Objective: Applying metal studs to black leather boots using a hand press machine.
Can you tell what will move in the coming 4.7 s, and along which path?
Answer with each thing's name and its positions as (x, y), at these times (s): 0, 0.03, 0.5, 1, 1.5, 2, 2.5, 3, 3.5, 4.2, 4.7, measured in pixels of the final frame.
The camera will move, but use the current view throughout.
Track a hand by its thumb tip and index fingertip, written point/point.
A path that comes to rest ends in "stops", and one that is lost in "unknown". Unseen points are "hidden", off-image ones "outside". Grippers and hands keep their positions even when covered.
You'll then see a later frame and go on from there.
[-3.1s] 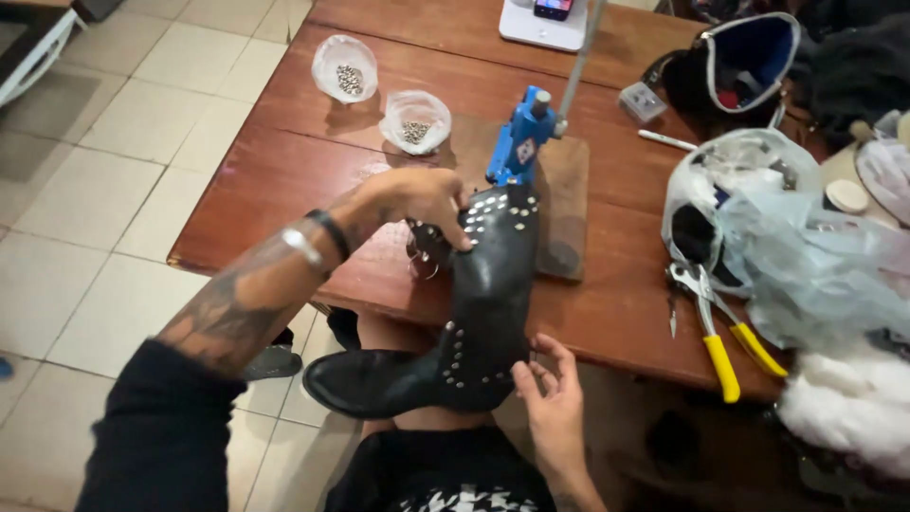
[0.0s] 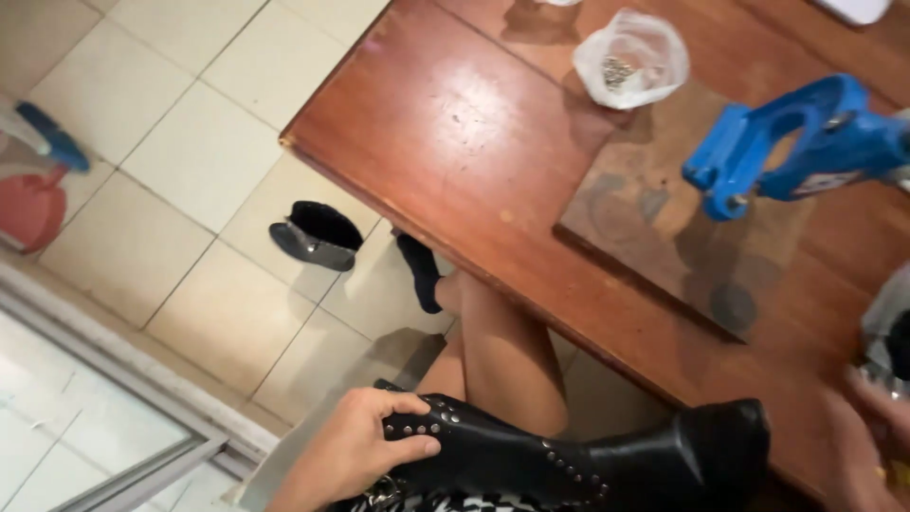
black studded leather boot: (555, 458) (556, 457) (539, 468) (529, 482) outside outside (565, 495) (566, 444) (513, 410) stops
left hand: (431, 448)/(427, 421) (430, 445)/(427, 415) (419, 461)/(414, 440) (420, 478)/(410, 450) outside outside outside (753, 415)/(830, 398) (687, 469)/(664, 424) (681, 466)/(662, 439) (683, 478)/(672, 440)

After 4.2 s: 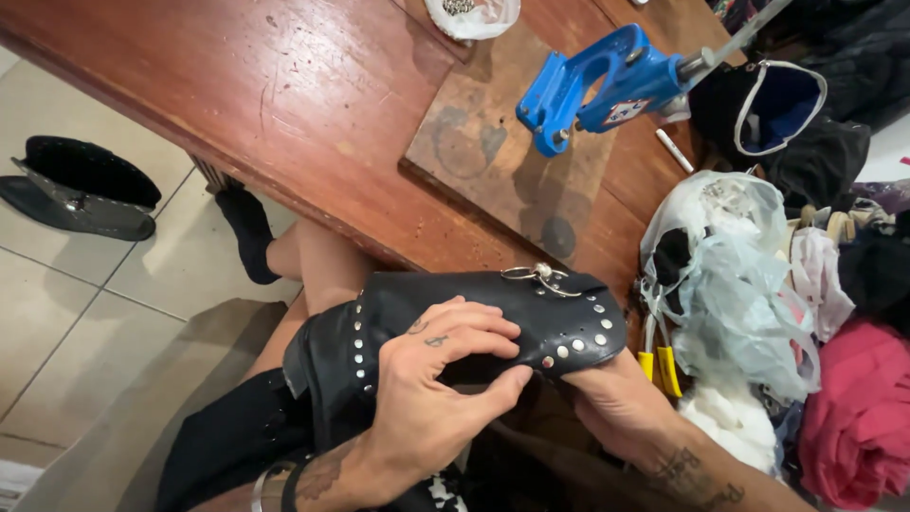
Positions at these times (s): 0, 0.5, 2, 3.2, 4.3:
black studded leather boot: (370, 348) (365, 353) (364, 365) (362, 371) (327, 345)
left hand: (521, 376)/(508, 353) (523, 384)/(517, 352) (515, 409)/(516, 382) (506, 407)/(510, 399) (450, 349)/(462, 292)
right hand: (550, 365)/(545, 323) (553, 372)/(548, 331) (550, 399)/(538, 369) (538, 413)/(525, 381) (488, 295)/(488, 283)

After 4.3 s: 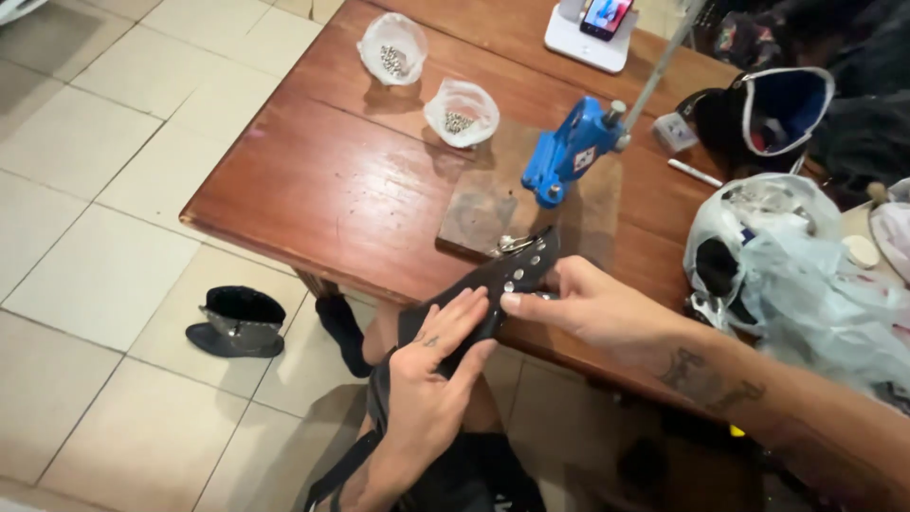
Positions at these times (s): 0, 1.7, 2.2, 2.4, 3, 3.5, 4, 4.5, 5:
black studded leather boot: (405, 363) hidden hidden hidden (428, 366) (433, 355) (448, 359) (471, 343) (474, 341)
small silver stud cap: hidden hidden hidden hidden hidden hidden (492, 378) (506, 393) (510, 395)
left hand: (489, 343)/(484, 298) (426, 37)/(411, 32) (399, 38)/(392, 46) (391, 29)/(388, 38) (373, 258)/(378, 236) (426, 363)/(427, 342) (487, 388)/(486, 361) (473, 407)/(494, 370) (465, 417)/(500, 380)

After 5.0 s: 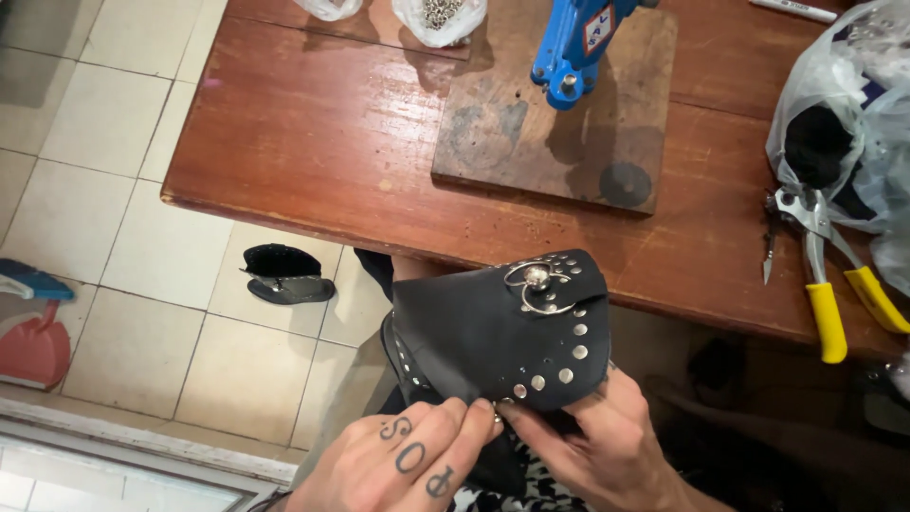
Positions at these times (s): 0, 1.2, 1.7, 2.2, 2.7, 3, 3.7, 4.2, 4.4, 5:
black studded leather boot: (448, 348) (444, 350) (445, 348) (446, 349) (448, 354) (445, 352) (443, 356) (455, 397) (511, 481) (543, 308)
left hand: (445, 446)/(477, 404) (443, 454)/(474, 406) (450, 459)/(471, 407) (432, 461)/(469, 402) (439, 458)/(472, 406) (436, 464)/(471, 405) (463, 431)/(469, 407) (494, 483)/(521, 311) (503, 492)/(680, 250) (502, 199)/(518, 177)
right hand: (509, 408)/(514, 376) (500, 417)/(505, 384) (502, 422)/(506, 381) (499, 419)/(505, 383) (495, 419)/(501, 384) (496, 420)/(499, 384) (491, 419)/(495, 379) (533, 419)/(501, 371) (557, 434)/(540, 385) (625, 232)/(604, 207)

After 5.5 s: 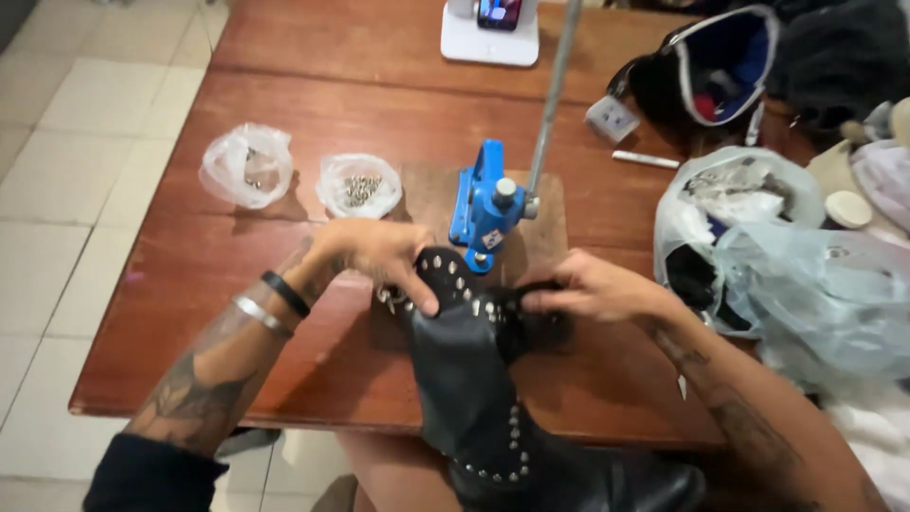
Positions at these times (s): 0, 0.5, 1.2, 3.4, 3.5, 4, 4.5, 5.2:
black studded leather boot: (483, 420) (490, 372) (485, 360) (463, 353) (463, 351) (466, 354) (471, 357) (441, 434)
metal press lever with blue grip: (564, 50) (564, 50) (564, 50) (632, 250) (629, 254) (586, 308) (457, 214) (457, 214)
left hand: (430, 312)/(424, 304) (431, 255)/(428, 242) (481, 264)/(451, 206) (460, 253)/(450, 217) (462, 255)/(454, 220) (465, 256)/(456, 219) (467, 256)/(452, 206) (384, 362)/(402, 339)
right hand: (530, 306)/(516, 298) (520, 227)/(516, 224) (496, 223)/(495, 223) (791, 334)/(798, 349) (762, 357)/(769, 375) (649, 388)/(631, 396) (571, 97)/(568, 76) (526, 288)/(511, 286)

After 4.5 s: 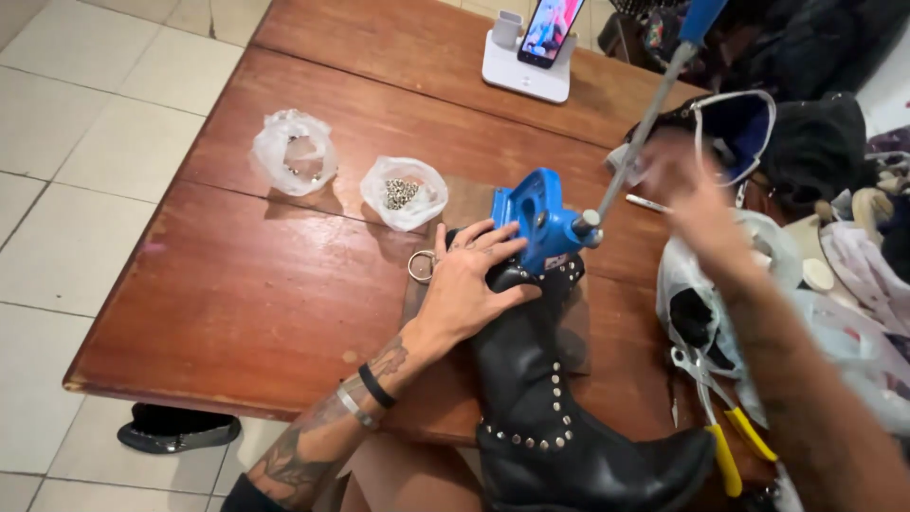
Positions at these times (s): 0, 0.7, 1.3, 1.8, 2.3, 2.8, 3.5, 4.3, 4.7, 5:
black studded leather boot: (529, 391) (498, 464) outside outside outside outside outside outside stops
left hand: (535, 295)/(525, 247) (473, 388)/(481, 366) outside outside outside outside outside outside outside outside
right hand: (657, 173)/(653, 154) (578, 332)/(564, 328) (432, 342)/(419, 336) (416, 180)/(420, 181) (412, 335)/(400, 324) outside (544, 488)/(537, 486) (556, 487)/(541, 470) (567, 492)/(557, 477) (574, 498)/(560, 476)

